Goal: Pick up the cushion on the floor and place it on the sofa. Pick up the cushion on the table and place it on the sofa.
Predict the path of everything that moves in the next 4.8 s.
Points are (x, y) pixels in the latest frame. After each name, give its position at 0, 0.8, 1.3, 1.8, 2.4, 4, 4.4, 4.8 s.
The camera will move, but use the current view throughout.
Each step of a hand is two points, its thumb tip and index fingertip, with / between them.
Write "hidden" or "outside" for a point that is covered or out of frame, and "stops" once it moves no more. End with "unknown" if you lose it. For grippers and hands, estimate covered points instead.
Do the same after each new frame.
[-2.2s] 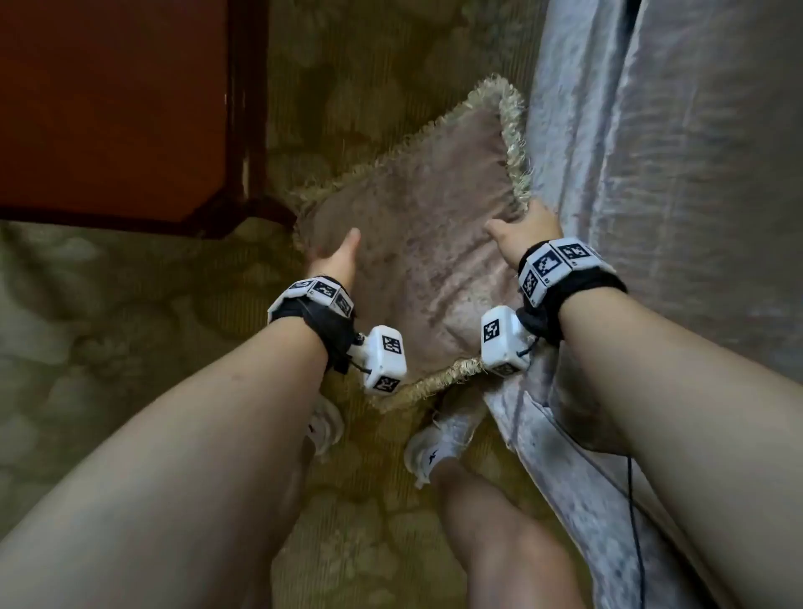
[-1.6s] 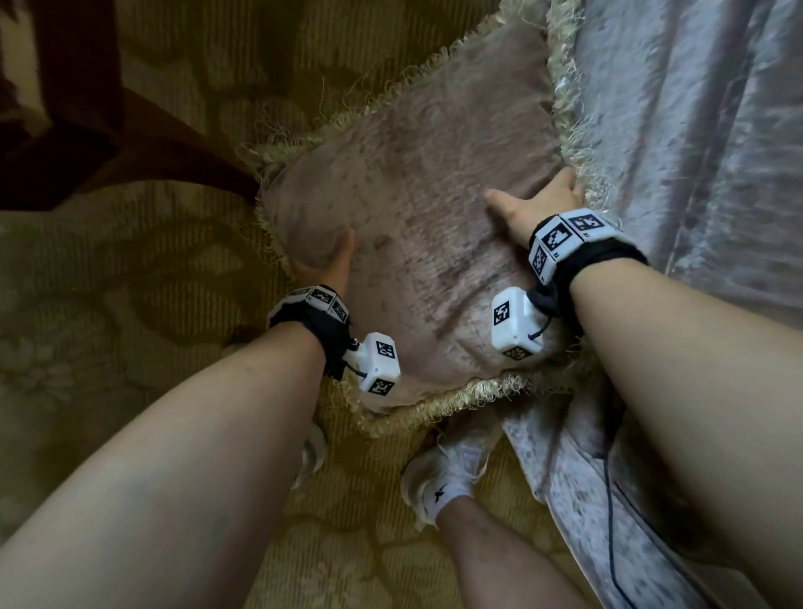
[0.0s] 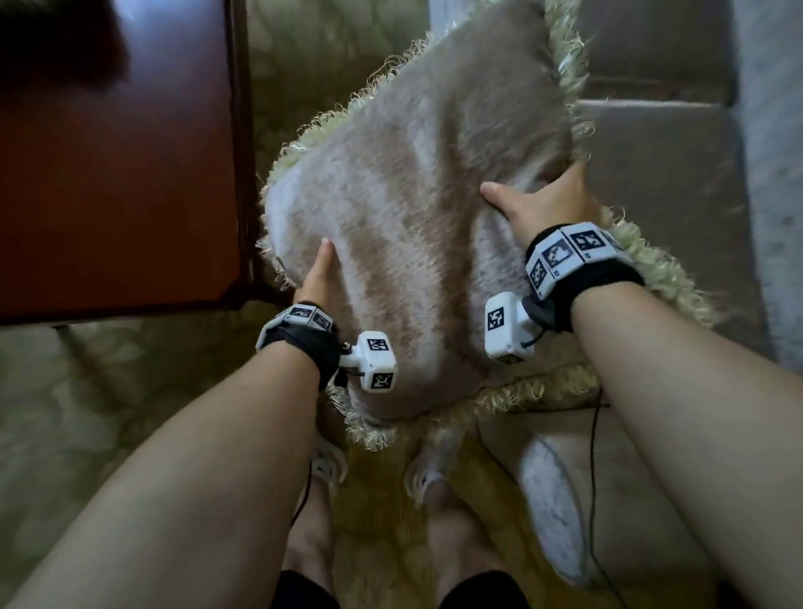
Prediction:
mauve velvet fringed cushion: (433, 232) hidden hidden hidden outside outside outside outside

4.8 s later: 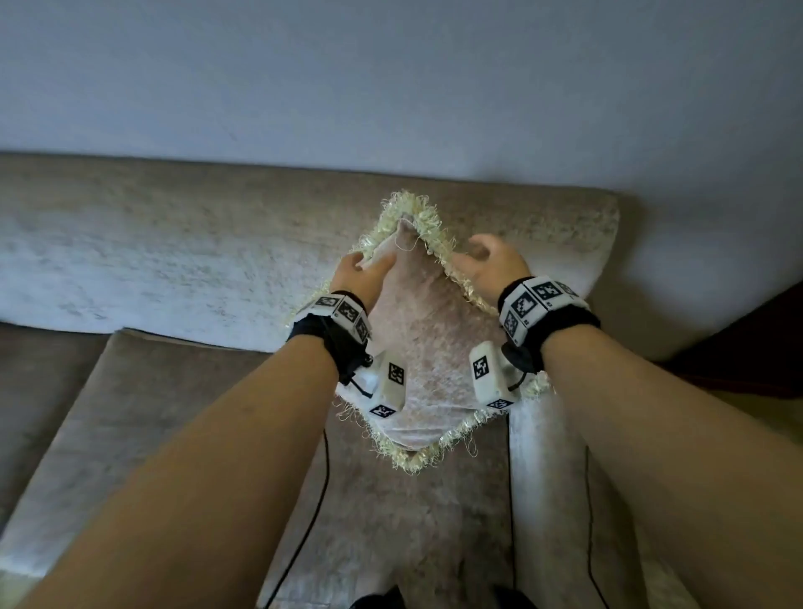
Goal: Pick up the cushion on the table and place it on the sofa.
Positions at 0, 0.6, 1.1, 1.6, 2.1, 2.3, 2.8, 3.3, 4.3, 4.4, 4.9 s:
left hand: (393, 247)/(362, 251) (336, 94)/(260, 89) unknown
right hand: (452, 252)/(468, 239) (483, 108)/(481, 85) unknown

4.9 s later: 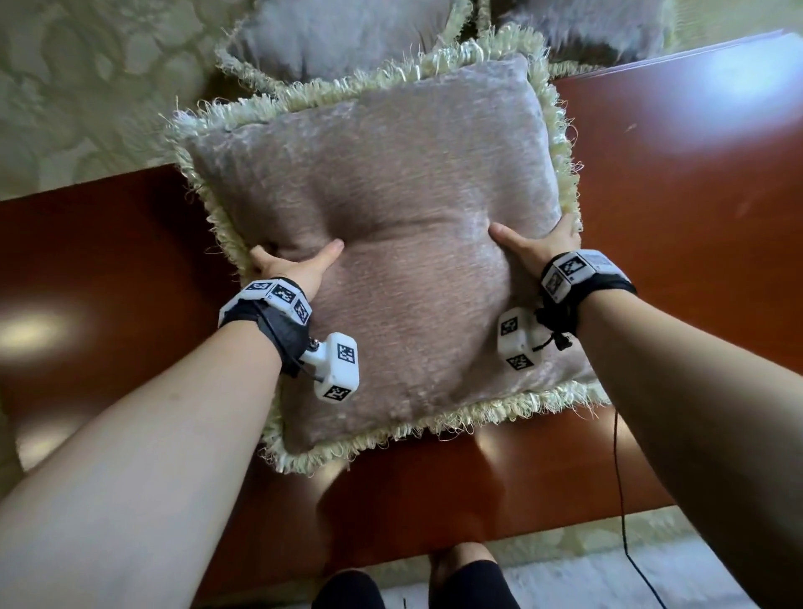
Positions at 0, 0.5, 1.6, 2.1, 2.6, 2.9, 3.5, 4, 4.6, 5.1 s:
mauve velvet fringed cushion: (401, 251) (406, 258) hidden hidden hidden hidden hidden hidden outside outside
left hand: (337, 238)/(256, 249) (312, 227)/(248, 269) unknown
right hand: (484, 220)/(554, 219) (503, 225)/(552, 231) unknown

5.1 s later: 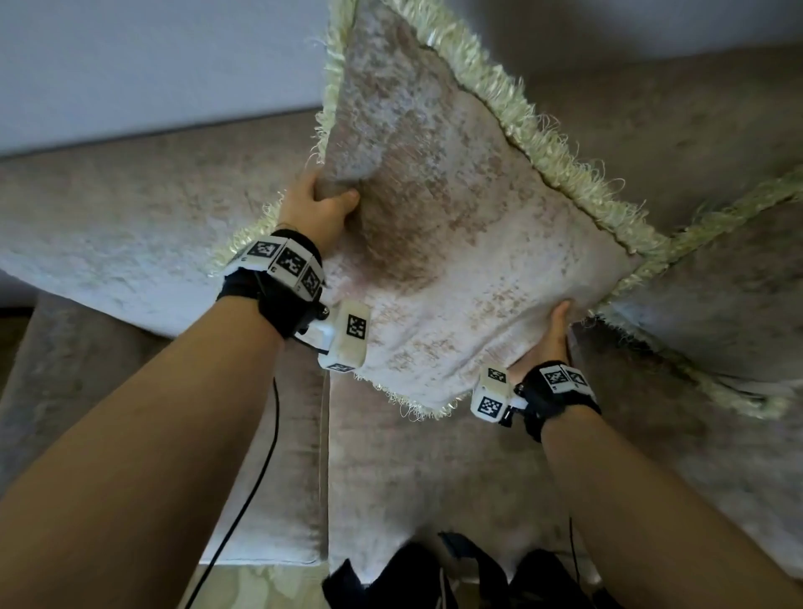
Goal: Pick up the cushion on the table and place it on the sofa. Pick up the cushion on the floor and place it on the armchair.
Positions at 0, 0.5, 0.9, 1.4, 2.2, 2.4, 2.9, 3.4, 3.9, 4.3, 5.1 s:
mauve velvet fringed cushion: (445, 239) (449, 251) (449, 263) (440, 264) (437, 295) (437, 295) (437, 295) (437, 295) hidden hidden hidden
left hand: (356, 192)/(349, 180) (402, 211)/(376, 196) (425, 217)/(381, 206) (405, 240)/(356, 217) (364, 225)/(317, 213) (329, 240)/(267, 222) unknown
right hand: (567, 286)/(521, 339) (544, 299)/(509, 351) (535, 310)/(500, 351) (524, 279)/(513, 315) (551, 182)/(531, 222) (549, 175)/(530, 221) unknown

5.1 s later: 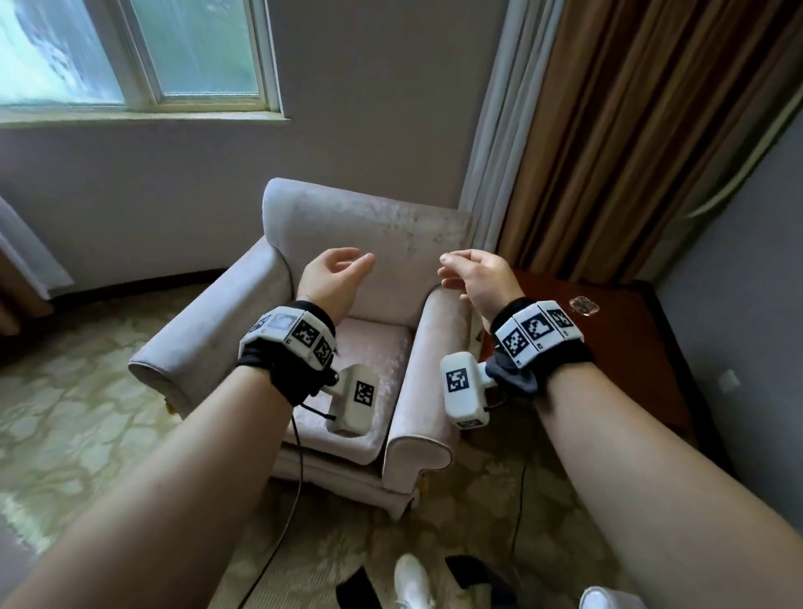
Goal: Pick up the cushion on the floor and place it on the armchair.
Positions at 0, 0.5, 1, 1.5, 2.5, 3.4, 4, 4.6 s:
mauve velvet fringed cushion: (10, 552) (10, 552) (10, 552) (10, 552) (10, 552) (10, 552) outside outside
left hand: (371, 256)/(364, 255) (107, 251)/(99, 259) outside outside outside outside outside outside
right hand: (445, 255)/(446, 262) (191, 214)/(190, 217) outside outside outside outside outside outside

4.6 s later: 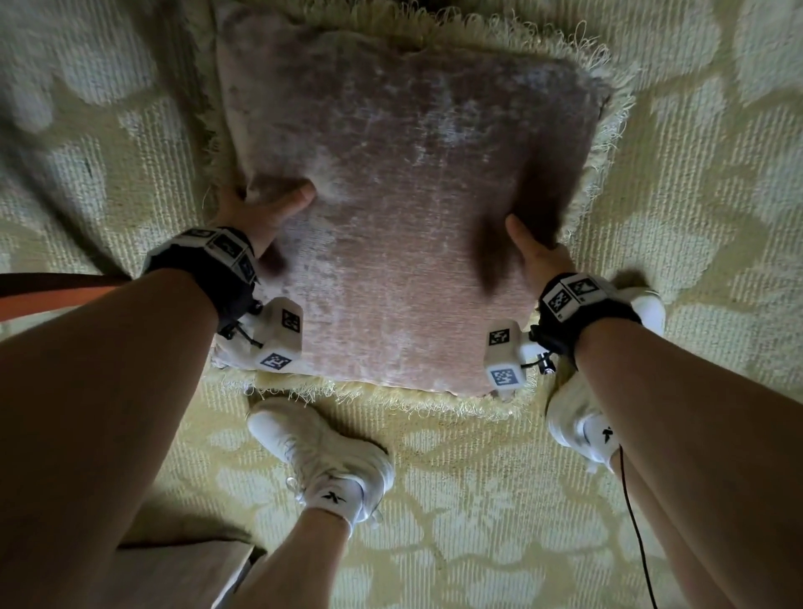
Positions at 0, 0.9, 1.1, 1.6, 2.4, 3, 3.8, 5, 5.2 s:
mauve velvet fringed cushion: (408, 207) (349, 131) outside hidden hidden hidden hidden hidden hidden

